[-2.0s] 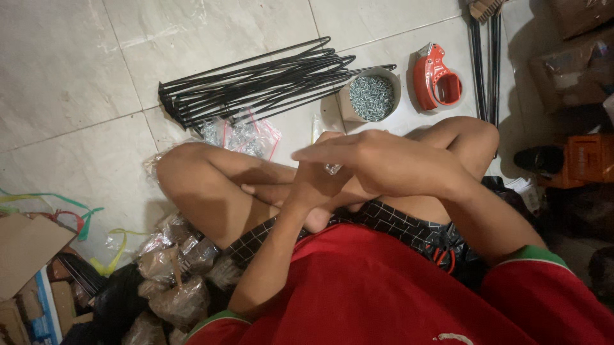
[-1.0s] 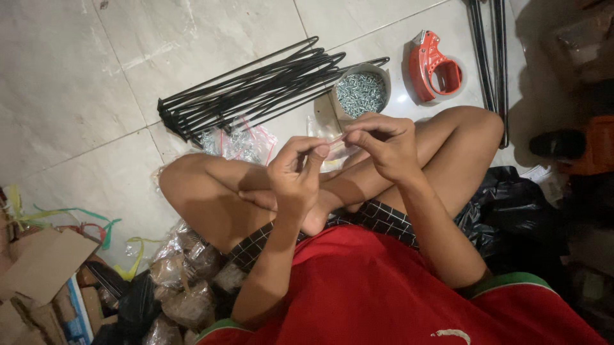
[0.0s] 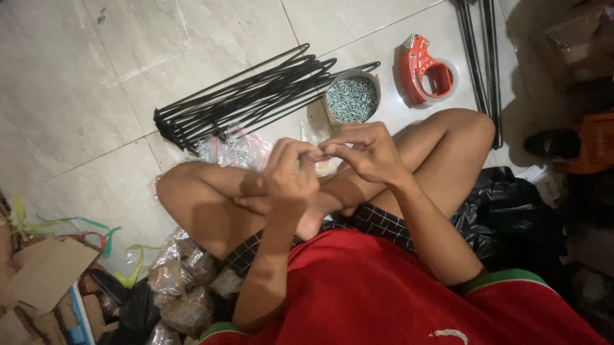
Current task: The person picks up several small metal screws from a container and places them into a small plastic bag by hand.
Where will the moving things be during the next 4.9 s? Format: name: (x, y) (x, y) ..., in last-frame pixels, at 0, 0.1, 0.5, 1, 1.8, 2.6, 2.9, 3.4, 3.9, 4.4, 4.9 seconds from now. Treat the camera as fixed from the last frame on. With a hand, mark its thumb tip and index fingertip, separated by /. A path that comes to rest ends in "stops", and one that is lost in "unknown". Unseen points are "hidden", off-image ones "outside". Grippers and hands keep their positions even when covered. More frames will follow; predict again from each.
small clear zip bag of screws: (321, 160) (306, 157) (234, 153) hidden hidden hidden hidden hidden hidden hidden hidden
small clear zip bag with red seal: hidden hidden hidden hidden (313, 156) (313, 155) (312, 153) (327, 150) (302, 154) (280, 162) (305, 151)
left hand: (321, 144)/(318, 154) (298, 143)/(295, 152) (246, 160)/(228, 146) (303, 160)/(297, 160) (300, 161)/(303, 160) (303, 152)/(303, 154) (299, 150)/(299, 155) (315, 147)/(310, 143) (290, 146)/(287, 147) (275, 156)/(266, 157) (309, 161)/(302, 155)
right hand: (324, 148)/(323, 152) (320, 141)/(319, 146) (340, 147)/(347, 149) (324, 146)/(328, 145) (321, 149)/(326, 148) (326, 144)/(326, 144) (327, 135)/(325, 135) (339, 141)/(345, 128) (306, 160)/(313, 133) (284, 162)/(287, 138) (301, 154)/(312, 138)

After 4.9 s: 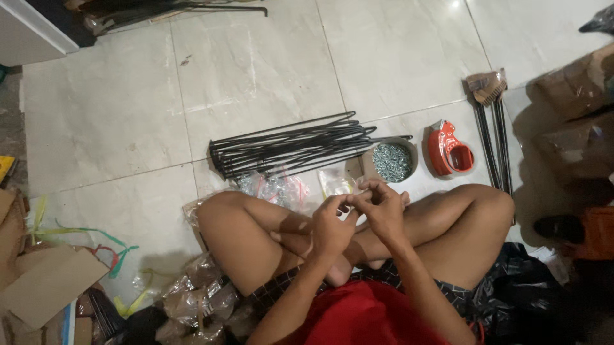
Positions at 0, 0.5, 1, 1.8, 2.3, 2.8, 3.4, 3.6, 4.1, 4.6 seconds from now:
small clear zip bag with red seal: (354, 196) (372, 190) (385, 200) (375, 196) (378, 188) (376, 207) (366, 202) (361, 196) (368, 182) (360, 193)
left hand: (356, 206)/(352, 199) (375, 201)/(373, 192) (390, 212)/(387, 210) (375, 205)/(377, 201) (378, 206)/(375, 195) (381, 214)/(376, 212) (365, 206)/(366, 208) (350, 198)/(351, 197) (361, 191)/(361, 182) (357, 189)/(357, 191)
right hand: (350, 198)/(360, 186) (368, 195)/(369, 193) (382, 207)/(384, 211) (374, 200)/(371, 195) (371, 199)/(373, 200) (375, 205)/(379, 209) (372, 208)/(379, 215) (373, 203)/(375, 208) (370, 195)/(378, 181) (363, 201)/(362, 190)

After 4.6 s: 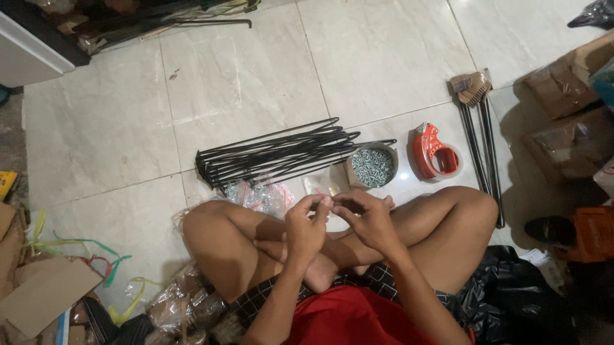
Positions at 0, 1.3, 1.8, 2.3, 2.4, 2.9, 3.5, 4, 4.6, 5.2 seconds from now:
small clear zip bag with red seal: (331, 200) (332, 206) (334, 215) (335, 206) (334, 206) (330, 207) (329, 204) (339, 214) (334, 216) (319, 213)
left hand: (327, 197)/(328, 199) (333, 201)/(328, 204) (343, 214)/(334, 214) (341, 212)/(331, 217) (339, 206)/(331, 213) (330, 208)/(328, 217) (322, 213)/(327, 196) (347, 221)/(348, 202) (354, 215)/(343, 206) (335, 214)/(326, 207)
right hand: (334, 209)/(333, 198) (328, 219)/(333, 202) (337, 222)/(336, 215) (345, 209)/(346, 208) (349, 205)/(349, 205) (334, 221)/(334, 205) (342, 206)/(341, 203) (352, 212)/(350, 210) (370, 176)/(374, 170) (377, 169)/(377, 167)

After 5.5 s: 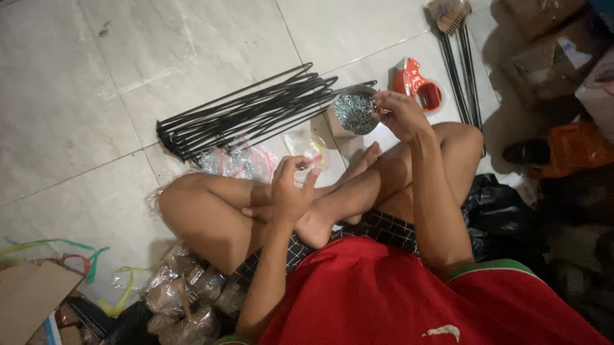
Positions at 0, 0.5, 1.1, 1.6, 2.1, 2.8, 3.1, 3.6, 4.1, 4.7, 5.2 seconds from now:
small clear zip bag with red seal: (306, 170) (302, 173) (318, 168) (322, 168) (316, 171) (307, 171) (306, 170) (312, 165) (321, 164) (327, 162) (320, 164)
handful of small silver screws: (377, 109) hidden hidden (366, 104) (368, 114) (372, 107) (382, 108) (382, 122) (399, 118) (400, 117) (389, 118)
left hand: (318, 168)/(308, 164) (315, 171)/(305, 166) (334, 167)/(325, 161) (337, 162)/(328, 158) (331, 165)/(323, 160) (317, 169)/(310, 165) (314, 171)/(307, 165) (321, 166)/(314, 161) (335, 162)/(327, 157) (342, 160)/(334, 154) (334, 161)/(326, 157)
right hand: (377, 102)/(375, 96) (348, 126)/(348, 112) (356, 114)/(354, 111) (364, 102)/(360, 95) (364, 100)/(359, 94) (385, 93)/(363, 86) (401, 112)/(373, 84) (396, 130)/(372, 100) (434, 137)/(382, 90) (419, 132)/(385, 89) (403, 136)/(376, 91)

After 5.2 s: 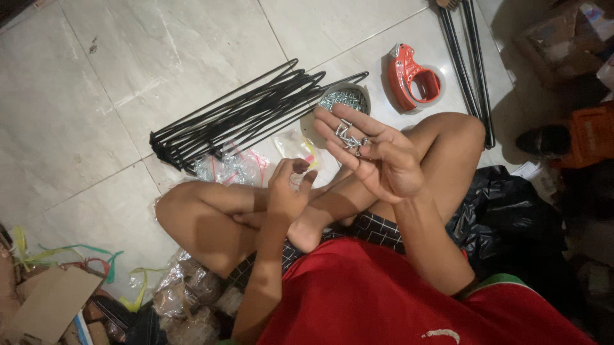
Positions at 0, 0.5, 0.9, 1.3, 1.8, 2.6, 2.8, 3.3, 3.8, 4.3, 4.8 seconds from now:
small clear zip bag with red seal: (300, 174) (296, 175) (290, 177) (294, 182) (291, 184) (301, 183) (300, 181) (291, 188) (304, 188) (303, 191) (306, 194)
handful of small silver screws: (350, 137) (340, 139) (333, 145) (357, 111) (361, 112) (288, 188) (298, 184) (292, 195) hidden hidden hidden
left hand: (314, 171)/(306, 167) (310, 172)/(301, 168) (303, 174)/(293, 170) (308, 179)/(300, 173) (307, 181)/(298, 175) (317, 178)/(309, 168) (318, 175)/(307, 165) (274, 169)/(298, 155) (324, 183)/(300, 156) (323, 181)/(287, 152) (312, 188)/(284, 154)
right hand: (364, 156)/(335, 108) (351, 151)/(328, 111) (340, 151)/(316, 116) (355, 110)/(346, 97) (354, 106)/(350, 103) (292, 189)/(293, 187) (300, 175)/(282, 170) (317, 168)/(316, 155) (349, 113)/(348, 113) (326, 162)/(326, 156) (306, 185)/(309, 181)

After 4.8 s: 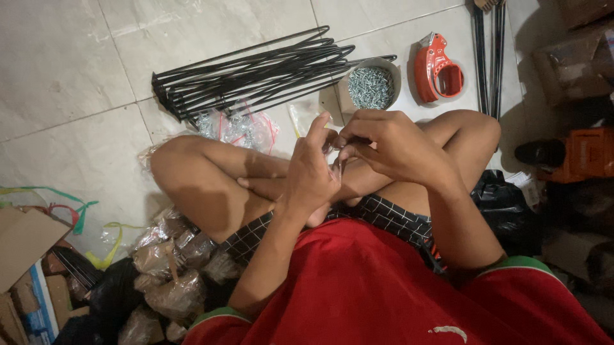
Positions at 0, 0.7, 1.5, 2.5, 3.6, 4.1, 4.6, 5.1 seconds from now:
small clear zip bag with red seal: (336, 160) (338, 162) (336, 164) (371, 119) (344, 134) (313, 146) (279, 133) (278, 138)
left hand: (335, 158)/(321, 114) (344, 158)/(325, 110) (345, 161)/(322, 104) (389, 125)/(356, 66) (342, 126)/(340, 125) (314, 127)/(311, 135) (271, 125)/(265, 124) (279, 130)/(274, 129)
right hand: (342, 149)/(347, 146) (344, 148)/(342, 148) (334, 150)/(332, 152) (392, 99)/(395, 76) (357, 131)/(357, 126) (312, 135)/(316, 139) (293, 124)/(295, 120) (287, 127)/(287, 126)

